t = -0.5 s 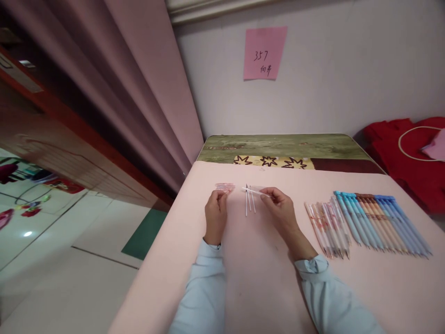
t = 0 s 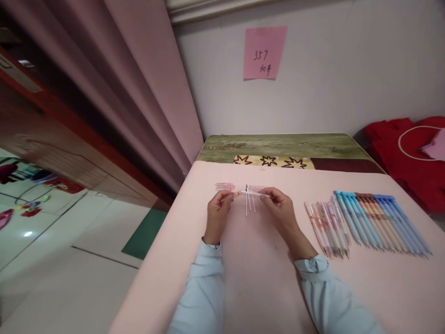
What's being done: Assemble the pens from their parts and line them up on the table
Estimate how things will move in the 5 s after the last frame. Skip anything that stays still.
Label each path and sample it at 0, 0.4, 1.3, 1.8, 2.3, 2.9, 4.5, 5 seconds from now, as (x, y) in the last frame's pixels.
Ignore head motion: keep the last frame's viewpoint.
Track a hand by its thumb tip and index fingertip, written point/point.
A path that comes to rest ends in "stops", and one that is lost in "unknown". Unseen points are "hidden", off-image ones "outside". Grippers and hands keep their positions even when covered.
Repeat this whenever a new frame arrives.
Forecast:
translucent white pen barrel: (254, 194) (250, 198) (249, 200) (249, 201) (249, 202) (249, 203) (313, 225) (313, 225)
left hand: (233, 196)/(234, 196) (228, 192)/(227, 198) (231, 192)/(232, 194) (231, 192)/(232, 194) (232, 192)/(232, 194) (233, 193)/(233, 195) (299, 199)/(299, 192) (226, 198)/(227, 187)
right hand: (262, 197)/(261, 196) (254, 201)/(254, 197) (251, 201)/(251, 207) (250, 202)/(250, 204) (249, 203)/(251, 207) (248, 203)/(250, 206) (272, 193)/(267, 201) (266, 195)/(265, 189)

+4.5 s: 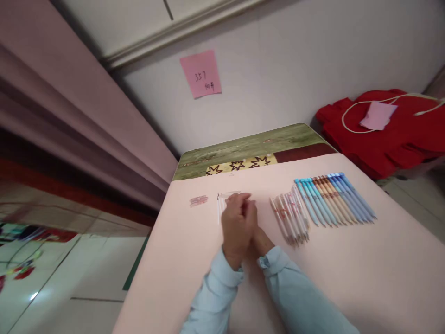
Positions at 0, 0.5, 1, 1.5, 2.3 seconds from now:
left hand: (250, 203)/(251, 196) (199, 214)/(198, 203) (198, 216)/(201, 212) (202, 214)/(202, 211) (206, 218)/(208, 219)
right hand: (235, 200)/(232, 209) (233, 203)/(233, 196) (233, 206)/(233, 200) (234, 206)/(235, 203) (229, 211)/(228, 209)

